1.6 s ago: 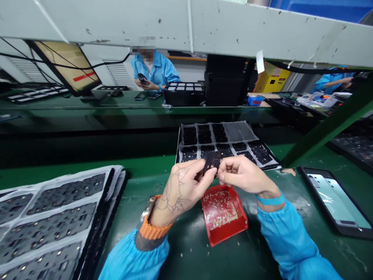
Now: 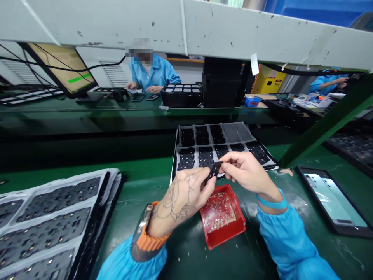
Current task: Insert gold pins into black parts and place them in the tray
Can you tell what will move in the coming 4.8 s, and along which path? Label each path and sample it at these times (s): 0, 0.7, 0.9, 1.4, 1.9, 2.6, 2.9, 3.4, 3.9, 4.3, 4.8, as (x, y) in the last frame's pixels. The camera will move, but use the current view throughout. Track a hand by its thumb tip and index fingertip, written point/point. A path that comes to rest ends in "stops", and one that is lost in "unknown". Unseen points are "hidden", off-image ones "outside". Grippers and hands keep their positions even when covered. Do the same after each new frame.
black plastic plate: (214, 170) (215, 172) (214, 172) (212, 175) (218, 173) (213, 174) (216, 174) (213, 176) (213, 177) (219, 178) (213, 176)
left hand: (212, 176)/(204, 191) (212, 178)/(207, 189) (211, 179)/(203, 192) (212, 181)/(204, 195) (212, 184)/(207, 198) (211, 181)/(207, 194) (213, 183)/(208, 198) (213, 182)/(207, 197) (214, 185)/(215, 195) (213, 184)/(207, 200) (211, 182)/(202, 196)
right hand: (223, 166)/(219, 170) (224, 167)/(223, 171) (223, 169)/(224, 173) (224, 173)/(225, 178) (226, 171)/(219, 175) (220, 170)/(218, 173) (224, 171)/(220, 174) (222, 175)/(224, 177) (221, 178)/(224, 180) (227, 175)/(224, 178) (224, 175)/(225, 178)

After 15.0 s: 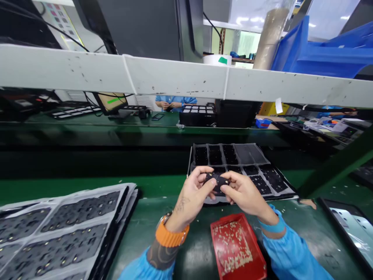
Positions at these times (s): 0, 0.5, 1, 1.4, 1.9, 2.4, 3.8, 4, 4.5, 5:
black plastic plate: (217, 184) (221, 189) (226, 200) (229, 203) (225, 212) (230, 215) (225, 210) (222, 208) stops
left hand: (220, 180)/(214, 175) (227, 186)/(230, 184) (231, 195)/(235, 190) (233, 197)/(237, 194) (230, 208)/(232, 205) (237, 211)/(238, 216) (230, 208)/(227, 200) (226, 206)/(222, 202) (224, 202)/(219, 201) (224, 201)/(218, 200)
right hand: (222, 187)/(220, 184) (237, 188)/(228, 189) (244, 196)/(235, 198) (246, 198)/(239, 203) (249, 217)/(246, 223) (239, 215)/(229, 218) (252, 222)/(257, 230) (249, 230)/(254, 239) (244, 230)/(248, 234) (248, 244)/(250, 252)

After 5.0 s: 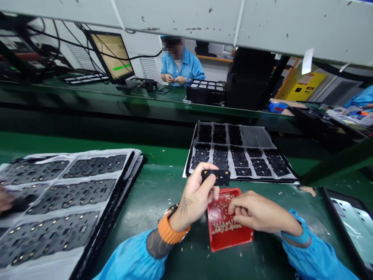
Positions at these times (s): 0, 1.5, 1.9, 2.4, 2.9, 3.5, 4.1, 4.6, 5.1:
black plastic plate: (215, 177) (225, 183) (224, 188) (219, 181) (217, 181) (220, 184) (225, 183) (225, 181) (231, 187)
left hand: (219, 173)/(214, 172) (224, 177)/(222, 178) (221, 175)/(221, 182) (223, 175)/(218, 180) (220, 177)/(218, 181) (222, 182)/(215, 194) (226, 190)/(226, 197) (224, 188)/(222, 197) (229, 193)/(219, 204)
right hand: (237, 214)/(238, 220) (234, 178)/(232, 185) (233, 183)/(234, 194) (226, 182)/(226, 189) (227, 188)/(225, 190) (231, 193)/(231, 202) (235, 191)/(239, 199) (235, 194)/(234, 200) (238, 198)/(238, 201)

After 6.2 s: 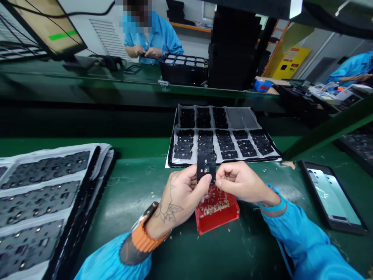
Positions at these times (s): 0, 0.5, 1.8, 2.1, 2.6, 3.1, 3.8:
black plastic plate: (206, 166) (207, 169) (210, 174) (215, 175) (214, 176) (210, 177) (213, 178)
left hand: (208, 176)/(206, 187) (208, 176)/(204, 190) (212, 177)/(213, 184) (213, 180)/(215, 188) (212, 182)/(211, 193) (209, 178)/(209, 191) (209, 183)/(210, 195)
right hand: (217, 182)/(221, 187) (219, 182)/(222, 188) (221, 170)/(219, 174) (222, 171)/(219, 175) (220, 174)/(218, 177) (220, 175)/(219, 177) (220, 176)/(220, 179)

